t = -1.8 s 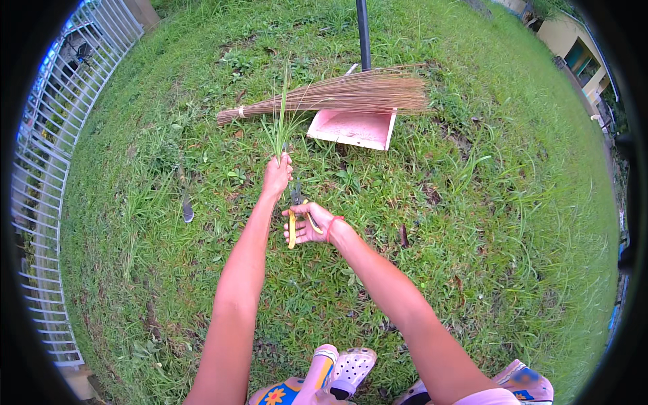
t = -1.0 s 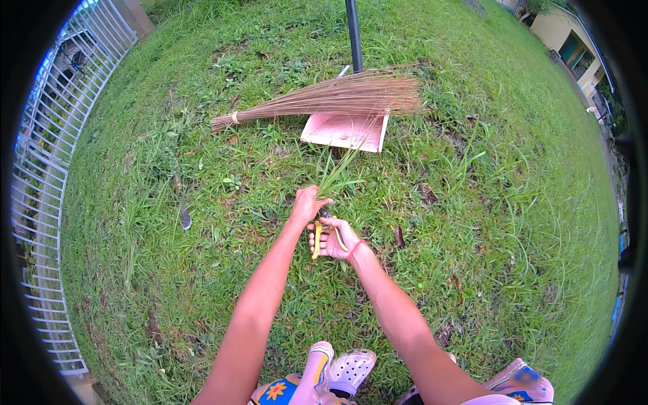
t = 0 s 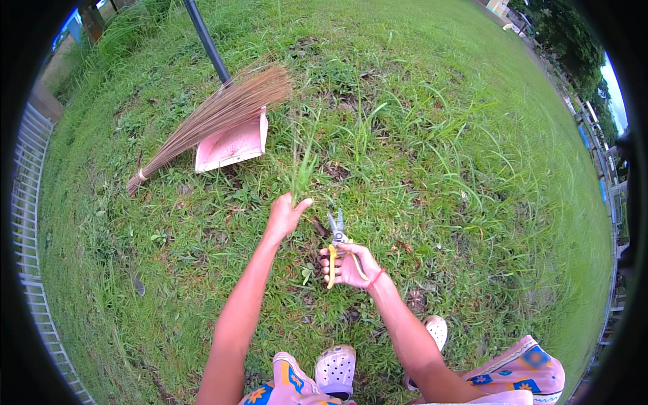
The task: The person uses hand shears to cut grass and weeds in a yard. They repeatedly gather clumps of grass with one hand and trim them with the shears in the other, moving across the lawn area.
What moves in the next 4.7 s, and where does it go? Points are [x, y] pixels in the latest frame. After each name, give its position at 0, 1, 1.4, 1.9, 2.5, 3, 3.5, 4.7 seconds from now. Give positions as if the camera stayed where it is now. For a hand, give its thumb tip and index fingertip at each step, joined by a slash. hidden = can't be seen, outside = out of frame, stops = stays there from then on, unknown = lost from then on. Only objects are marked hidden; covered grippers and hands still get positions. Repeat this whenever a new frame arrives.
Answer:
yellow-handled pruning shears: [339, 242] [357, 195] [335, 180] [372, 227] [389, 197] [397, 217] [418, 203] [437, 205]
bunch of long green grass: [300, 178] [361, 141] [335, 125] [360, 150] [404, 148] [403, 168] [443, 161] [456, 150]
left hand: [313, 200]/[305, 197] [362, 163]/[350, 154] [342, 149]/[332, 152] [361, 186]/[352, 176] [404, 172]/[399, 165] [400, 200]/[392, 186] [425, 181]/[429, 169] [456, 167]/[452, 167]
right hand: [341, 245]/[324, 254] [354, 189]/[347, 200] [338, 176]/[320, 187] [378, 227]/[356, 235] [395, 194]/[375, 199] [400, 214]/[383, 218] [424, 196]/[407, 198] [439, 196]/[430, 203]

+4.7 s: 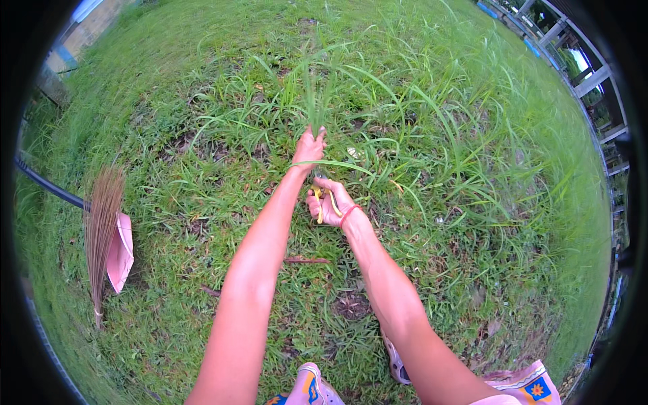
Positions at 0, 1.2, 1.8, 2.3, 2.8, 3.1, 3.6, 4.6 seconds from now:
yellow-handled pruning shears: [321, 189] [363, 214] [354, 217] [375, 223] [377, 197] [377, 203] [378, 225] [405, 223]
bunch of long green grass: [315, 109] [364, 149] [342, 145] [357, 141] [385, 142] [359, 142] [357, 130] [411, 156]
left hand: [325, 129]/[323, 130] [365, 195]/[363, 165] [356, 175]/[345, 168] [370, 179]/[355, 166] [380, 174]/[369, 165] [377, 167]/[367, 161] [364, 167]/[356, 160] [416, 193]/[404, 180]
right hand: [316, 178]/[310, 192] [367, 211]/[349, 218] [360, 213]/[339, 223] [383, 221]/[361, 229] [379, 185]/[368, 197] [381, 198]/[361, 212] [382, 229]/[363, 235] [410, 212]/[395, 219]

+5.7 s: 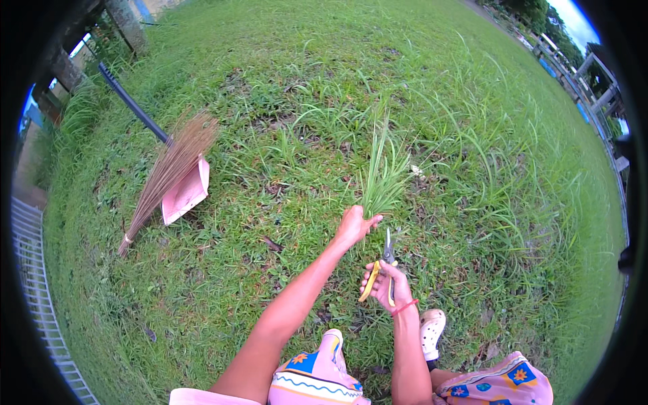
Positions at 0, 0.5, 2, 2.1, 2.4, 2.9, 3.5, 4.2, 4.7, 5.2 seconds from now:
yellow-handled pruning shears: [386, 263] [279, 202] [274, 227] [276, 228] [278, 233] [289, 226] [257, 234] [177, 271] stops
bunch of long green grass: [380, 185] [241, 212] hidden hidden hidden hidden hidden hidden hidden hidden
brown stick broom: [164, 176] [164, 176] [164, 176] [164, 189] [165, 162] [118, 138] [163, 133] stops
few thin grass stalks: hidden hidden hidden hidden hidden hidden hidden [154, 230] [143, 236] [127, 243]
left hand: [378, 222]/[369, 220] [231, 256]/[225, 243] [146, 232]/[137, 213] [151, 231]/[141, 213] [157, 201]/[146, 194] [124, 129]/[114, 142] [127, 225]/[131, 226] [161, 230]/[168, 234] [154, 237]/[161, 239] [138, 237]/[144, 239]
right hand: [384, 261]/[370, 267] [277, 192]/[272, 202] [267, 235]/[267, 240] [270, 236]/[270, 242] [273, 239]/[272, 245] [283, 229]/[281, 235] [255, 244]/[250, 244] [176, 271]/[175, 282] stops

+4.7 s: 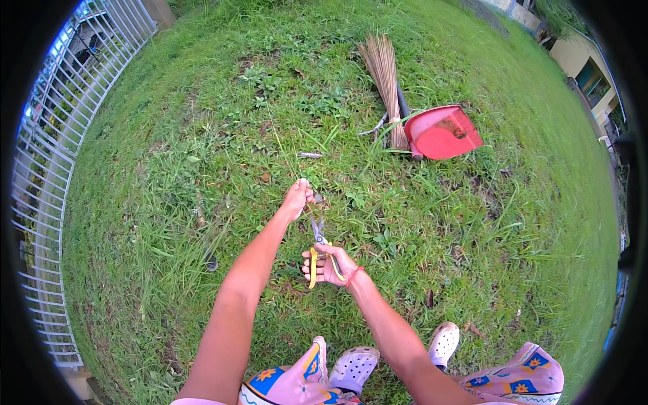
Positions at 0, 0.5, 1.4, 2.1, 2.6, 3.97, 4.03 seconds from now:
yellow-handled pruning shears: [320, 244] [315, 243] [295, 238] [393, 244] [381, 243] [353, 219] [353, 219]
few thin grass stalks: [292, 165] [271, 158] [283, 215] [409, 196] [381, 172] [349, 155] [348, 154]
left hand: [304, 178]/[309, 186] [289, 165]/[296, 173] [294, 218]/[288, 214] [400, 222]/[397, 209] [382, 187]/[377, 196] [343, 176]/[336, 170] [342, 170]/[339, 169]
right hand: [317, 244]/[307, 255] [311, 239]/[306, 251] [293, 237]/[286, 249] [397, 246]/[378, 250] [383, 243]/[368, 249] [351, 217]/[341, 226] [348, 216]/[342, 225]

